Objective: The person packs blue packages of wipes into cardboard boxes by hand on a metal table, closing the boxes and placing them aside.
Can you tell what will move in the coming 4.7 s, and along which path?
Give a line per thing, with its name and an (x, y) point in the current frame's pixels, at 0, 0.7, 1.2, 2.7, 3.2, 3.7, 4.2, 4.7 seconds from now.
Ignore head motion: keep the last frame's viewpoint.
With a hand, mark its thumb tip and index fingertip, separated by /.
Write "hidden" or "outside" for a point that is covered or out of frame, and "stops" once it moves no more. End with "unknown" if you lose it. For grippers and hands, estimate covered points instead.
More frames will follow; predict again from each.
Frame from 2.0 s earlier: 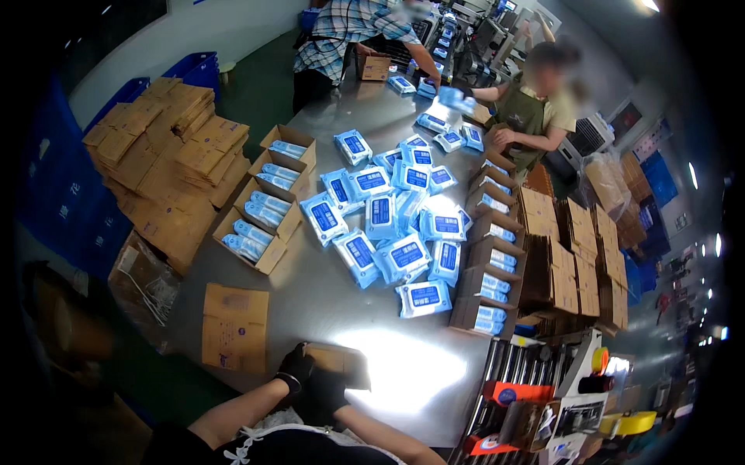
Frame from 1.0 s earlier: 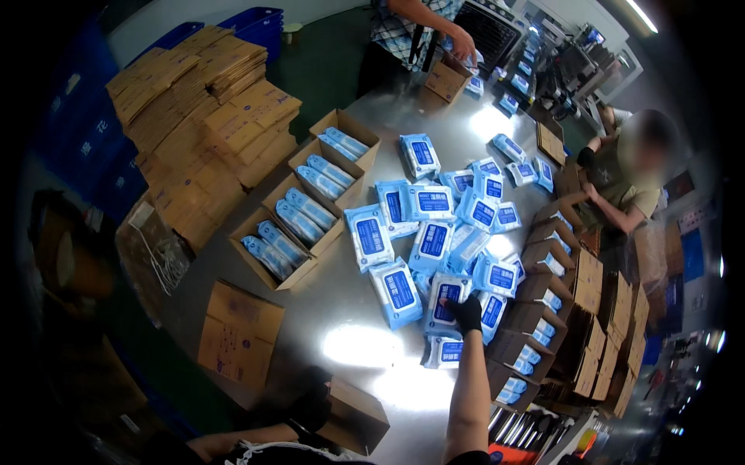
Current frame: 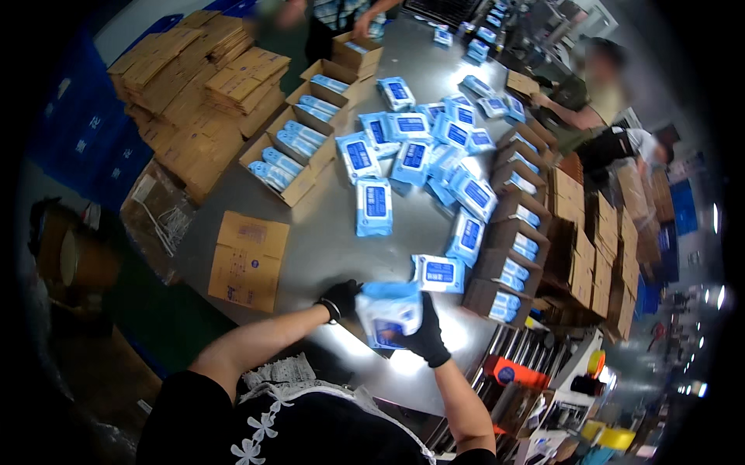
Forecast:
small cardboard box: (370, 316) (385, 356) (395, 354) hidden hidden hidden hidden hidden
blue wipes package: (390, 314) (390, 358) hidden hidden hidden hidden hidden hidden
blue wipes package: (438, 273) (438, 273) (438, 273) (438, 273) (438, 273) (438, 273) (438, 273) (424, 288)
small cardboard box: (248, 260) (248, 260) (248, 260) (348, 320) (361, 317) (369, 316) (347, 311) (354, 306)
left hand: (362, 299)/(358, 295) (370, 347)/(369, 342) (369, 350)/(375, 339) (357, 335)/(361, 316) (350, 286)/(353, 281) (345, 340)/(363, 303) (320, 300)/(317, 290) (324, 300)/(323, 285)
right hand: (391, 329)/(404, 302) (377, 383)/(393, 373) (375, 338)/(394, 320) (343, 327)/(361, 299) (381, 332)/(385, 323) (389, 321)/(379, 318) (316, 329)/(320, 314) (426, 295)/(420, 268)

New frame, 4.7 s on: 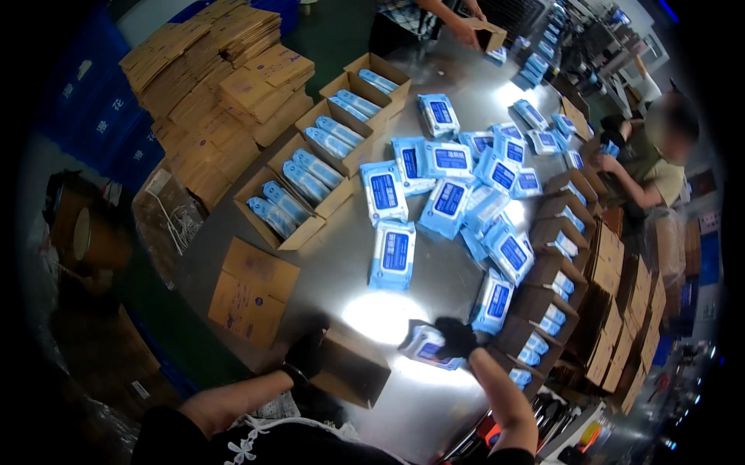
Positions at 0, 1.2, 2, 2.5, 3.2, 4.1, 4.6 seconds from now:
blue wipes package: (433, 345) (368, 399) hidden hidden hidden hidden hidden
blue wipes package: (392, 255) (352, 407) hidden hidden hidden hidden hidden
small cardboard box: (350, 366) (358, 397) (380, 418) (454, 464) outside hidden hidden
cardboard box of wipes: (512, 377) (512, 377) (512, 377) (512, 377) (512, 377) (412, 425) (414, 419)
left hand: (321, 349)/(323, 332) (358, 373)/(358, 359) (352, 391)/(351, 368) (391, 440)/(402, 430) (404, 426)/(406, 411) (393, 408)/(397, 399) (385, 392)/(392, 379)
right hand: (433, 353)/(432, 321) (356, 418)/(371, 401) (364, 405)/(369, 391) (415, 433)/(434, 425) (434, 448)/(448, 437) (383, 431)/(402, 421) (407, 408)/(424, 399)

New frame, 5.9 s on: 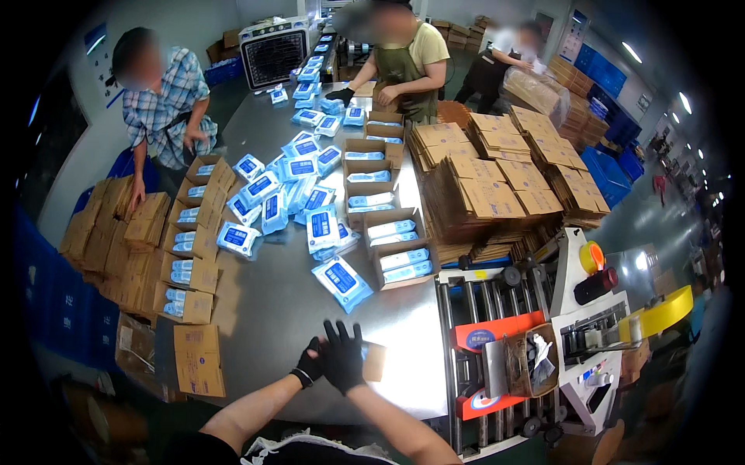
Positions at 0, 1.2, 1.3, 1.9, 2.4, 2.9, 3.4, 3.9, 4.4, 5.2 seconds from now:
blue wipes package: (342, 282) (342, 282) (342, 282) (342, 282) (342, 282) (342, 282) (342, 282) (309, 314) (358, 312) (358, 312)
cardboard box of wipes: (405, 265) (356, 348) (357, 348) (459, 370) hidden hidden hidden hidden hidden hidden
cardboard box of wipes: (392, 231) (392, 231) (392, 231) (385, 233) (355, 349) (363, 355) (463, 367) hidden hidden hidden
cardboard box of wipes: (371, 201) (371, 201) (371, 201) (371, 201) (371, 201) (371, 201) (370, 208) (379, 337) (399, 345) hidden
left hand: (337, 355)/(339, 349) (346, 357)/(328, 340) (345, 361)/(328, 341) (383, 238)/(366, 236) (325, 351)/(323, 341) (342, 360)/(336, 343) (361, 228)/(352, 212) (362, 353)/(357, 346) (370, 353)/(362, 333) (172, 331)/(159, 323)
right hand: (322, 350)/(327, 336) (362, 361)/(373, 356) (353, 357)/(365, 352) (445, 376)/(452, 359) (367, 358)/(380, 342) (336, 348)/(341, 332) (433, 381)/(442, 361) (370, 361)/(385, 342) (359, 337)/(368, 318) (332, 362)/(318, 338)

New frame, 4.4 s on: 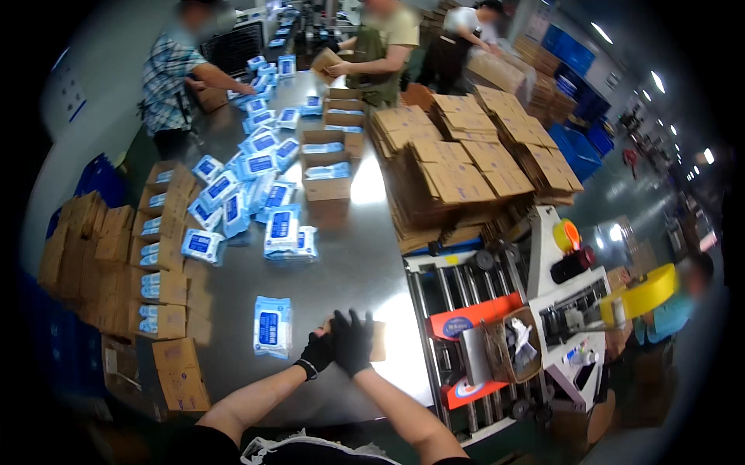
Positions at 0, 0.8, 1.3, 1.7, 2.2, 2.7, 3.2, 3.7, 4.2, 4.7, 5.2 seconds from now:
cardboard box of wipes: (158, 321) (158, 321) (173, 316) (181, 322) (278, 377) (307, 389) (357, 368) (410, 375) (426, 364) (412, 371) (422, 374)
cardboard box of wipes: (160, 287) (160, 287) (173, 276) (181, 286) (259, 343) (274, 356) (274, 356) (274, 356) (271, 368) stops
cardboard box of wipes: (158, 256) (158, 256) (158, 256) (158, 255) (218, 325) (236, 330) stops
cardboard box of wipes: (158, 227) (158, 227) (158, 227) (168, 230) (208, 294) (212, 300) stops
cardboard box of wipes: (162, 200) (162, 200) (162, 200) (149, 206) (175, 268) (196, 268) stops
left hand: (340, 349)/(329, 330) (145, 354)/(132, 348) (141, 247)/(136, 231) (162, 215)/(165, 217) (199, 278)/(197, 281) (305, 417)/(293, 415) (349, 389)/(330, 373) (361, 401)/(358, 397) (249, 377)/(243, 372) (241, 383)/(231, 381) (239, 381)/(227, 381)
right hand: (325, 336)/(331, 316) (300, 367)/(281, 344) (167, 302)/(170, 299) (179, 306)/(179, 303) (266, 351)/(264, 343) (334, 381)/(347, 382) (367, 376)/(381, 371) (368, 377)/(371, 363) (363, 357)/(368, 345) (419, 353)/(428, 345) (401, 375)/(421, 363)

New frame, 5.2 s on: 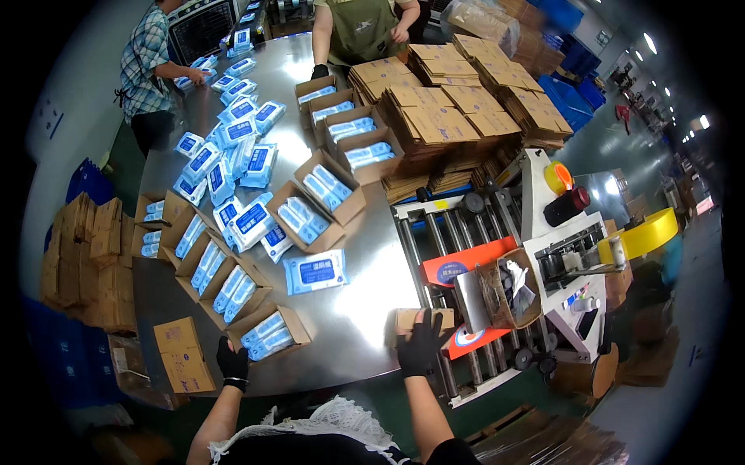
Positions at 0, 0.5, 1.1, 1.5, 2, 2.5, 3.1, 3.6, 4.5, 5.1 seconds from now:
blue wipes package: (315, 272) (315, 272) (315, 272) (315, 272) (315, 272) (315, 272) (315, 272) (309, 332) (297, 372) (297, 372)
cardboard box of wipes: (303, 219) (303, 219) (303, 219) (303, 219) (303, 219) (303, 219) (303, 219) (303, 281) (312, 281) (438, 312)
cardboard box of wipes: (424, 324) (441, 313) hidden hidden hidden hidden hidden hidden hidden hidden
cardboard box of wipes: (268, 335) (274, 332) (288, 342) (337, 347) (449, 311) hidden hidden hidden hidden hidden
cardboard box of wipes: (235, 293) (235, 293) (235, 293) (235, 293) (236, 302) (244, 347) (419, 321) (443, 310) hidden hidden
left hand: (241, 348)/(230, 349) (245, 345)/(232, 328) (280, 358)/(263, 340) (320, 352)/(316, 343) (222, 327)/(216, 327) (247, 357)/(231, 346) (324, 304)/(320, 308) (291, 286)/(289, 280) (299, 295)/(287, 277) (346, 228)/(339, 221)
right hand: (403, 327)/(421, 313) (385, 319)/(397, 300) (293, 350)/(299, 344) (297, 358)/(300, 337) (415, 313)/(417, 292) (250, 355)/(249, 344) (375, 342)/(375, 324) (373, 299)/(380, 279) (277, 281)/(282, 262) (414, 327)/(414, 307)

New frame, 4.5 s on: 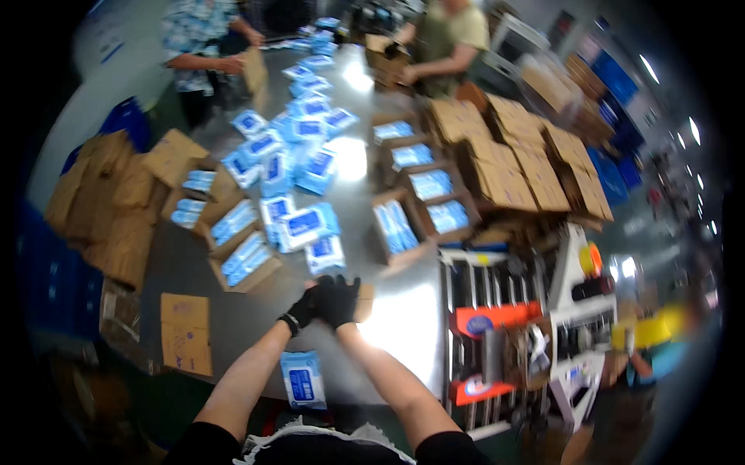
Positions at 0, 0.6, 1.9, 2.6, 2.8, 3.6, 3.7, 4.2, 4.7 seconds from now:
cardboard box of wipes: (347, 302) (459, 358) hidden hidden hidden hidden hidden hidden hidden
cardboard box of wipes: (397, 227) (392, 224) (381, 340) (460, 351) hidden hidden hidden hidden hidden
cardboard box of wipes: (448, 217) (448, 217) (448, 217) (448, 217) (432, 218) (416, 249) (405, 278) (387, 340) (388, 359)
cardboard box of wipes: (431, 184) (431, 184) (431, 184) (431, 184) (431, 184) (414, 216) (404, 244) (382, 297) (382, 297)
cardboard box of wipes: (411, 156) (411, 156) (411, 156) (411, 156) (411, 156) (410, 178) (406, 206) (385, 257) (385, 257)
cardboard box of wipes: (392, 130) (392, 130) (392, 130) (392, 130) (392, 130) (391, 150) (395, 176) (377, 214) (377, 214)
left hand: (325, 311)/(315, 290) (390, 260)/(385, 251) (362, 358)/(376, 336) (374, 305)/(377, 290) (295, 281)/(295, 271) (393, 171)/(394, 171) (389, 194)/(391, 194) (354, 318)/(328, 313) (378, 374)/(364, 358)
right hand: (312, 293)/(320, 276) (430, 366)/(435, 348) (370, 320)/(382, 307) (460, 279)/(466, 263) (452, 213)/(447, 195) (420, 231)/(416, 233) (407, 258)/(403, 261) (405, 332)/(416, 330) (396, 364)/(400, 365)

